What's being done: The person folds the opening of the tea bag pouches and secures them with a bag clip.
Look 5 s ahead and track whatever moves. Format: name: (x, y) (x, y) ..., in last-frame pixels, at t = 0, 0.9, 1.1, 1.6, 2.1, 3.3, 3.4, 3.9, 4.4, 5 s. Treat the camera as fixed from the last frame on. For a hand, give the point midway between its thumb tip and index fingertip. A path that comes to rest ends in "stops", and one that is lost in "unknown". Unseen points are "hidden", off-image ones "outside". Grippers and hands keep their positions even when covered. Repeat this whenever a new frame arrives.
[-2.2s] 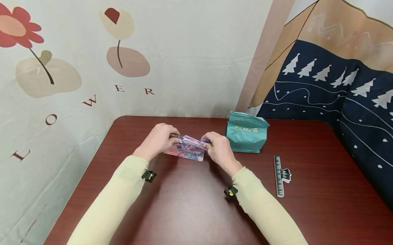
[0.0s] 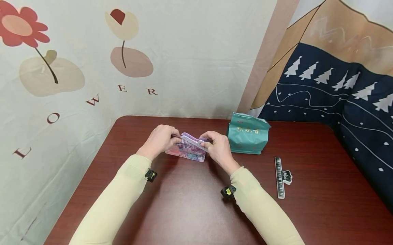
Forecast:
pink and purple tea pouch: (185, 150) (187, 149) (187, 150) (187, 151) (189, 151) (205, 153) (199, 148) stops
purple bag clip: (194, 141) (194, 140) (195, 140) (195, 141) (196, 141) (205, 142) (201, 139) stops
left hand: (175, 141) (174, 141) (174, 141) (174, 141) (173, 141) (185, 135) (188, 134) (206, 134) (224, 132) (236, 126)
right hand: (195, 141) (194, 139) (194, 139) (194, 140) (195, 141) (217, 150) (219, 151) (230, 151) (238, 147) (255, 138)

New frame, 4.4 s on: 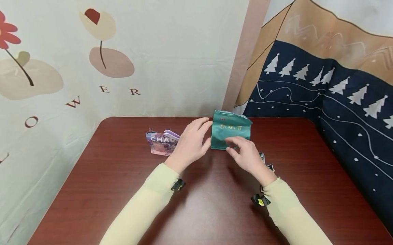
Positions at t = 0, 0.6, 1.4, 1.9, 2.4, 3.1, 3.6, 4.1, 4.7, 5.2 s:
teal tea pouch: (232, 129) (233, 132) (235, 133) (235, 134) (235, 135) stops
left hand: (205, 130) (217, 123) (226, 119) (226, 121) (226, 121) (232, 117) (233, 119) (239, 119) (235, 120) (235, 121)
right hand: (221, 145) (236, 135) (247, 126) (244, 122) (242, 123) stops

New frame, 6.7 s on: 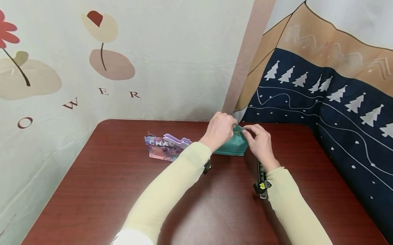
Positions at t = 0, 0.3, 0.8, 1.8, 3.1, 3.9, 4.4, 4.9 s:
right hand: (238, 129) (237, 128) (237, 129) (240, 130) (245, 134) (253, 146) (258, 156) (261, 169)

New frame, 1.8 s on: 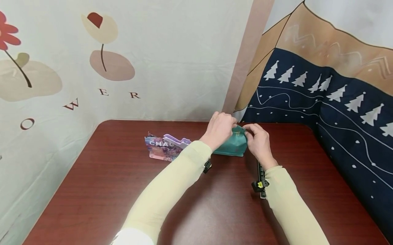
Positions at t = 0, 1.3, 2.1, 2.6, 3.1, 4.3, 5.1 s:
right hand: (240, 130) (244, 134) (253, 146) (258, 155) (261, 169) (266, 180) (267, 175)

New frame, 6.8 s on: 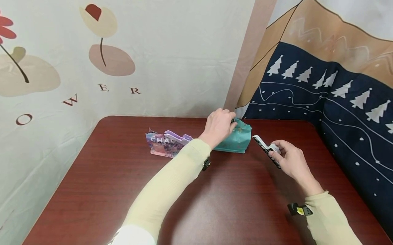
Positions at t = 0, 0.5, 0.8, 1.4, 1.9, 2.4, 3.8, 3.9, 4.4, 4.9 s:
black and white piano bag clip: (268, 151) (267, 148) (267, 146) (267, 141) (266, 139) (265, 137) stops
right hand: (267, 150) (266, 146) (266, 144) (266, 140) (265, 138) (265, 137) (264, 135) stops

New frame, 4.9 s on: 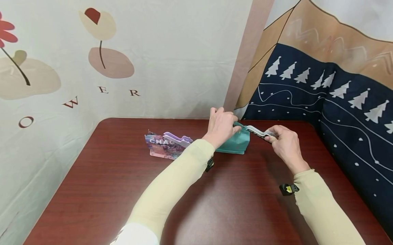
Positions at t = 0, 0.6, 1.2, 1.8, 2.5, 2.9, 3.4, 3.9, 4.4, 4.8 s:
black and white piano bag clip: (262, 135) (260, 134) (258, 133) (255, 132) (255, 132) (255, 132) (251, 131) stops
left hand: (235, 124) (235, 123) (235, 123) (235, 125) (233, 122) (231, 121) (231, 121) (230, 119) (226, 118) (226, 118)
right hand: (262, 135) (261, 134) (258, 133) (255, 131) (254, 131) (254, 132) (251, 130) stops

